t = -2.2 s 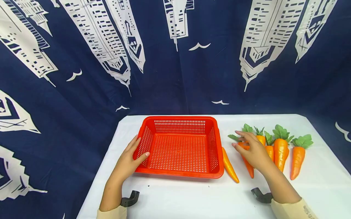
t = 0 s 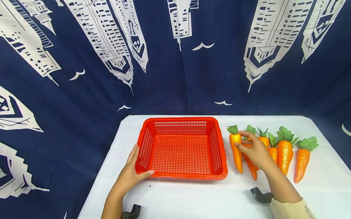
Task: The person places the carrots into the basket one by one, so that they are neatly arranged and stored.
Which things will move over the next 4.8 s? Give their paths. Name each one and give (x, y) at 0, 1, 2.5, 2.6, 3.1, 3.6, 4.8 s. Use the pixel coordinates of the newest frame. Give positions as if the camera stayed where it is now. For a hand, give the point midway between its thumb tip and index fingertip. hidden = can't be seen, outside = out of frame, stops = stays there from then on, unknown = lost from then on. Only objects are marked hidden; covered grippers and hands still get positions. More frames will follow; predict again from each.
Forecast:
slender yellow-orange carrot: (237, 151) (214, 130) (184, 149) (184, 150) (186, 153) stops
right hand: (240, 138) (216, 116) (186, 138) (186, 140) (187, 143) (190, 131) (217, 113)

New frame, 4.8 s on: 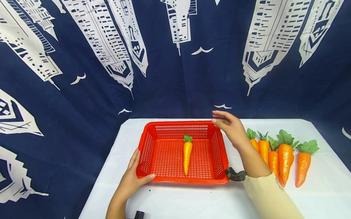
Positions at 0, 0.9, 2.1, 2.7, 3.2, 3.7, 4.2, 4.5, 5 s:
deep orange leafy carrot: (248, 160) (248, 160) (248, 162) (249, 160) (242, 151) (226, 144) (210, 136) (200, 133) (195, 143)
right hand: (216, 116) (246, 136) (247, 151) (250, 144) (245, 136) (233, 128) (213, 121) (204, 120) (198, 132)

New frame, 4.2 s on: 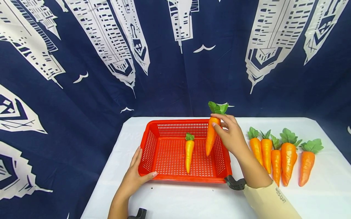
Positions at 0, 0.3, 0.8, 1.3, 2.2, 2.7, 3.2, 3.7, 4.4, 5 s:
deep orange leafy carrot: (212, 134) (202, 131) (197, 142) (194, 154) (194, 157) stops
right hand: (215, 120) (206, 119) (200, 130) (198, 144) (194, 139) (198, 123) (213, 116) (237, 118) (253, 130) (255, 138)

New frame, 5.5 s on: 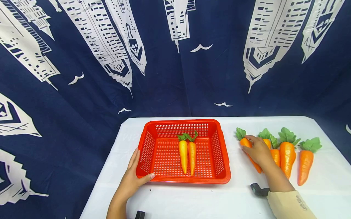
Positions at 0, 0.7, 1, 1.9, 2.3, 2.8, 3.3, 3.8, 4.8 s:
orange carrot with green leaves: (251, 155) (249, 152) (246, 146) (226, 133) (209, 132) (193, 134) (188, 142) (188, 149) (188, 155)
right hand: (248, 142) (248, 139) (248, 132) (230, 118) (212, 118) (196, 121) (190, 129) (190, 138) (191, 139)

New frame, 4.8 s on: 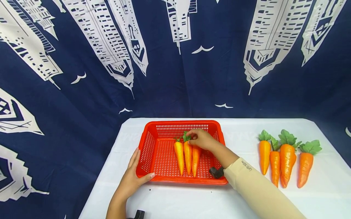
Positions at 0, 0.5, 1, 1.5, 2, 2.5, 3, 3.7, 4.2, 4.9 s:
orange carrot with green leaves: (264, 156) (264, 156) (264, 156) (264, 156) (264, 156) (264, 156) (264, 156) (257, 155) (255, 155) (247, 144)
right hand: (191, 139) (192, 128) (204, 120) (225, 118) (245, 124) (261, 131) (267, 135) (256, 143) (257, 142) (254, 130)

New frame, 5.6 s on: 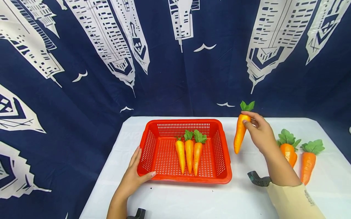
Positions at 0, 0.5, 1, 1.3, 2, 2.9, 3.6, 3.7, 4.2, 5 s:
orange carrot with green leaves: (240, 132) (225, 129) (205, 129) (196, 132) (186, 143) (183, 156) stops
right hand: (247, 115) (229, 111) (208, 113) (199, 118) (189, 131) (188, 144) (188, 133) (189, 131) (200, 126) (239, 132)

